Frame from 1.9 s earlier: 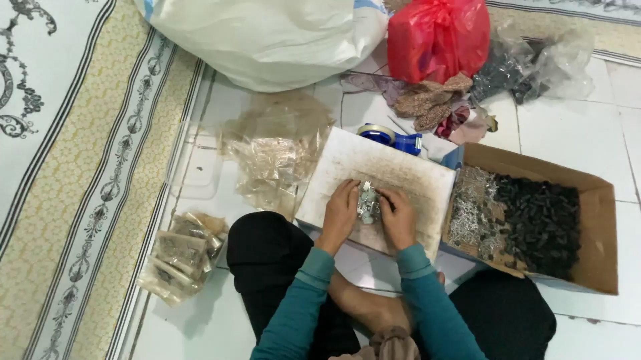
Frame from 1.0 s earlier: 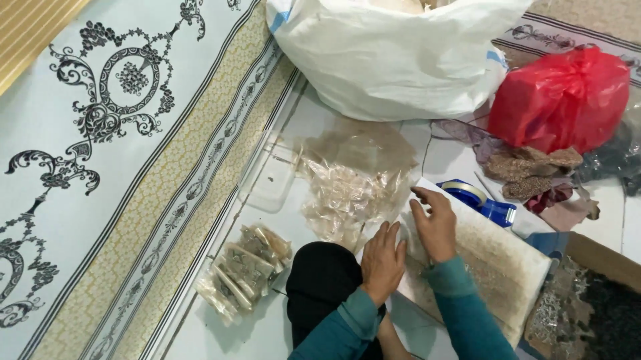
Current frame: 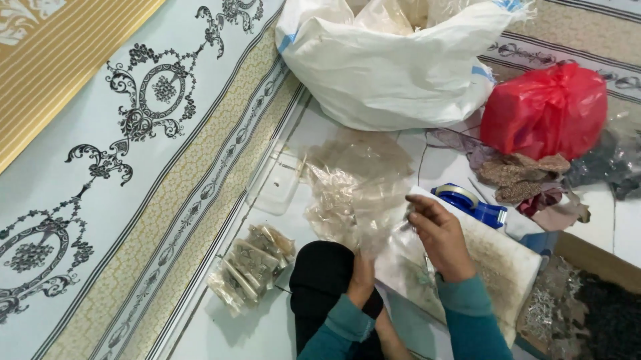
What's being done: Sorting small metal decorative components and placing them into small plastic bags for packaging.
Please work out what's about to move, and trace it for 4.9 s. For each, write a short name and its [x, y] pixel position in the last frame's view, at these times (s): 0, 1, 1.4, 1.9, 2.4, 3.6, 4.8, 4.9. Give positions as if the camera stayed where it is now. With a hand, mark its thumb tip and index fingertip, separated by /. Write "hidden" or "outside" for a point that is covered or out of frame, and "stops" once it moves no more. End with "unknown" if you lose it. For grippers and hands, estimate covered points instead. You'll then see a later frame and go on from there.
small clear plastic bag: [386, 225] [437, 352] [446, 337] [441, 343] [439, 335] [459, 263] [467, 269] [471, 271]
bunch of small silver metal pieces: [419, 280] [419, 280] [419, 280] [419, 280] [419, 280] [439, 268] [441, 285] [445, 286]
left hand: [373, 254]/[378, 241] [456, 345]/[462, 337] [444, 322]/[441, 311] outside/[452, 324] [429, 341]/[447, 307] [450, 248]/[468, 236] [456, 252]/[473, 238] [460, 256]/[477, 242]
right hand: [413, 219]/[409, 198] [473, 337]/[468, 331] [492, 317]/[496, 302] [451, 357]/[448, 348] outside [452, 265]/[450, 257] [451, 279]/[446, 272] [456, 281]/[453, 272]

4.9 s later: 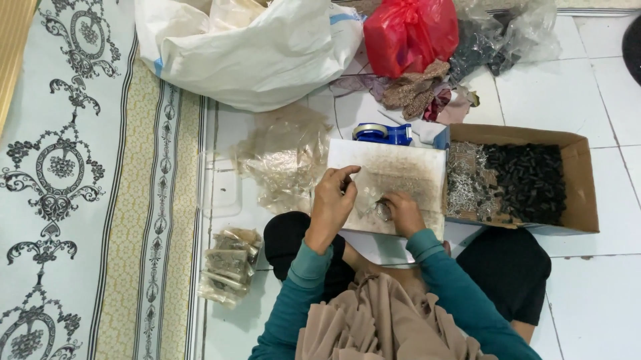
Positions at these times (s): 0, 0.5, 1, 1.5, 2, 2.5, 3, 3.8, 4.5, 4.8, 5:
small clear plastic bag: [363, 192] [377, 193] [343, 190] [361, 200] [370, 199] [338, 192] [372, 197] [343, 195] [370, 191] [334, 184] [349, 191]
bunch of small silver metal pieces: [381, 210] [389, 206] [369, 200] [383, 206] [389, 210] [381, 203] [387, 210] [380, 207] [387, 207] stops
left hand: [351, 185]/[359, 169] [365, 185]/[373, 171] [327, 182]/[334, 161] [349, 190]/[356, 175] [363, 190]/[369, 176] [327, 183]/[333, 165] [361, 190]/[369, 177] [334, 186]/[339, 168] [356, 184]/[362, 170] [319, 175]/[324, 156] [340, 180]/[345, 163]
right hand: [387, 202]/[383, 197] [400, 185]/[397, 177] [369, 203]/[371, 182] [380, 204]/[380, 199] [383, 189]/[383, 180] [365, 216]/[362, 210] [397, 193]/[398, 189] [376, 200]/[381, 196] [393, 179]/[394, 167] [380, 218]/[387, 196] [388, 211]/[389, 204]

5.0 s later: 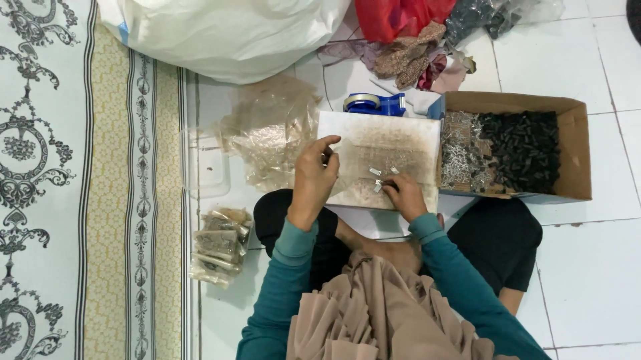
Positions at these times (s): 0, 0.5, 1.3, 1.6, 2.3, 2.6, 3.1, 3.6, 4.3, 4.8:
small clear plastic bag: [343, 168] [387, 170] [355, 155] [377, 167] [386, 171] [351, 156] [367, 171] [381, 171] [375, 169] [354, 162]
bunch of small silver metal pieces: [382, 182] [401, 179] [387, 177] [390, 178] [400, 179] [400, 179] [401, 179] [401, 179] [397, 175] [382, 172]
left hand: [333, 156]/[338, 139] [376, 164]/[384, 150] [341, 151]/[347, 133] [365, 158]/[373, 143] [381, 162]/[387, 147] [335, 153]/[339, 133] [356, 161]/[363, 146] [373, 165]/[382, 151] [359, 161]/[365, 145] [335, 156]/[342, 138]
right hand: [383, 187]/[385, 180] [417, 167]/[417, 157] [383, 189]/[388, 178] [383, 188]/[389, 178] [397, 164]/[401, 154] [397, 154]/[394, 148] [380, 173]/[382, 169] [400, 181]/[403, 177] [398, 158]/[399, 152] [382, 174]/[384, 173]

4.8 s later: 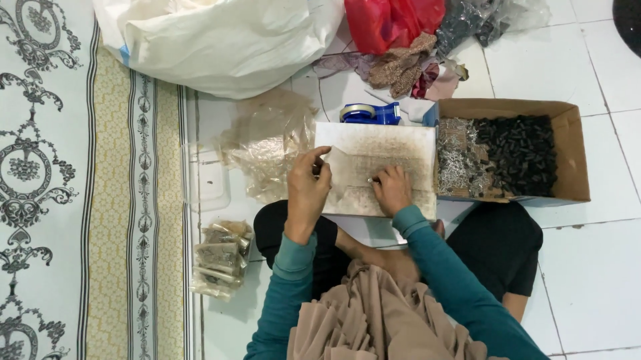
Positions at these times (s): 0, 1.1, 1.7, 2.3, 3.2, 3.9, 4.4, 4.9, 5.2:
small clear plastic bag: [340, 172] [368, 181] [360, 178] [379, 179] [358, 170] [362, 173] [357, 177] [343, 170] [339, 152]
bunch of small silver metal pieces: [374, 180] hidden [391, 188] [328, 183] hidden hidden hidden hidden hidden
left hand: [323, 167]/[328, 149] [359, 176]/[366, 160] [344, 169]/[352, 152] [373, 175]/[379, 160] [342, 164]/[348, 148] [344, 168]/[351, 152] [341, 168]/[349, 150] [346, 155]/[348, 132] [306, 141]/[312, 130]
right hand: [373, 182]/[376, 181] [376, 174]/[378, 165] [397, 188]/[399, 178] [398, 176]/[400, 162] [390, 185]/[392, 177] [384, 183]/[390, 174] [371, 165]/[369, 152] [349, 166]/[351, 157] [353, 152]/[363, 145]

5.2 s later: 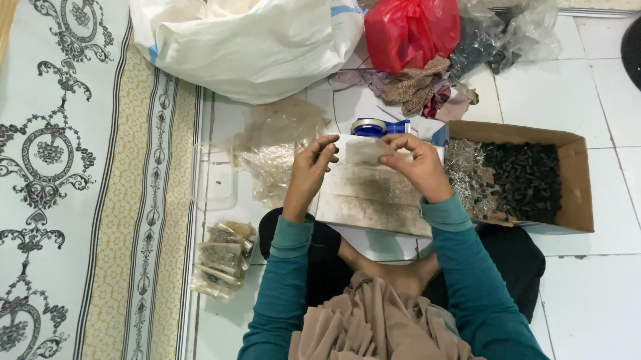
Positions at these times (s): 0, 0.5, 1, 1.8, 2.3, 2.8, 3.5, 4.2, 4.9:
small clear plastic bag: [363, 160] [359, 203] [364, 192] [363, 190] [363, 189] [366, 191] [364, 190] [373, 192] [374, 186]
left hand: [331, 147]/[337, 137] [335, 223]/[349, 193] [355, 210]/[357, 206] [370, 221]/[365, 199] [361, 210]/[364, 203] [350, 205]/[358, 199] [361, 204]/[357, 203] [360, 194]/[361, 189] [359, 190]/[361, 183]
right hand: [377, 162]/[387, 155] [369, 238]/[374, 234] [378, 208]/[378, 205] [370, 213]/[367, 193] [377, 208]/[373, 200] [379, 198]/[377, 192] [374, 202]/[377, 199] [391, 172]/[395, 169] [402, 129]/[405, 128]

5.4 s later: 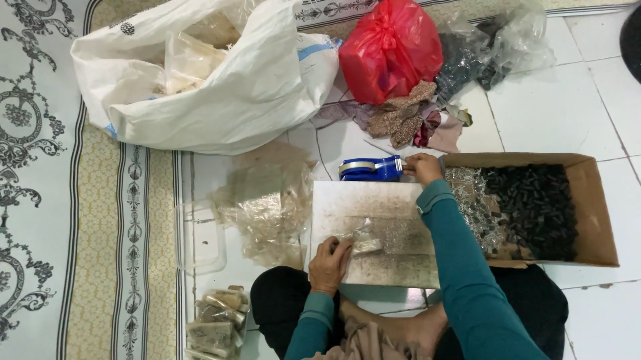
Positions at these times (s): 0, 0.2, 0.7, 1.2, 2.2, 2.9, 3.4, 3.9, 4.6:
small clear plastic bag: [363, 241] [363, 241] [361, 241] [357, 242] [345, 255] outside [209, 351] [204, 356] hidden
strip of clear tape: [400, 164] [401, 164] [400, 165] [362, 244] hidden hidden hidden hidden hidden
left hand: [351, 247]/[350, 243] [351, 247]/[350, 242] [350, 246]/[350, 242] [349, 247]/[347, 242] [331, 263]/[333, 255] [237, 358]/[221, 342] [213, 355]/[186, 350] [204, 358]/[175, 359] [395, 271]/[394, 253]
right hand: [407, 159]/[406, 158] [404, 162]/[405, 161] [407, 156]/[415, 156] [367, 251]/[366, 243] [354, 250]/[363, 241] outside [239, 352]/[221, 359] [260, 336]/[243, 338] [414, 172]/[413, 158]

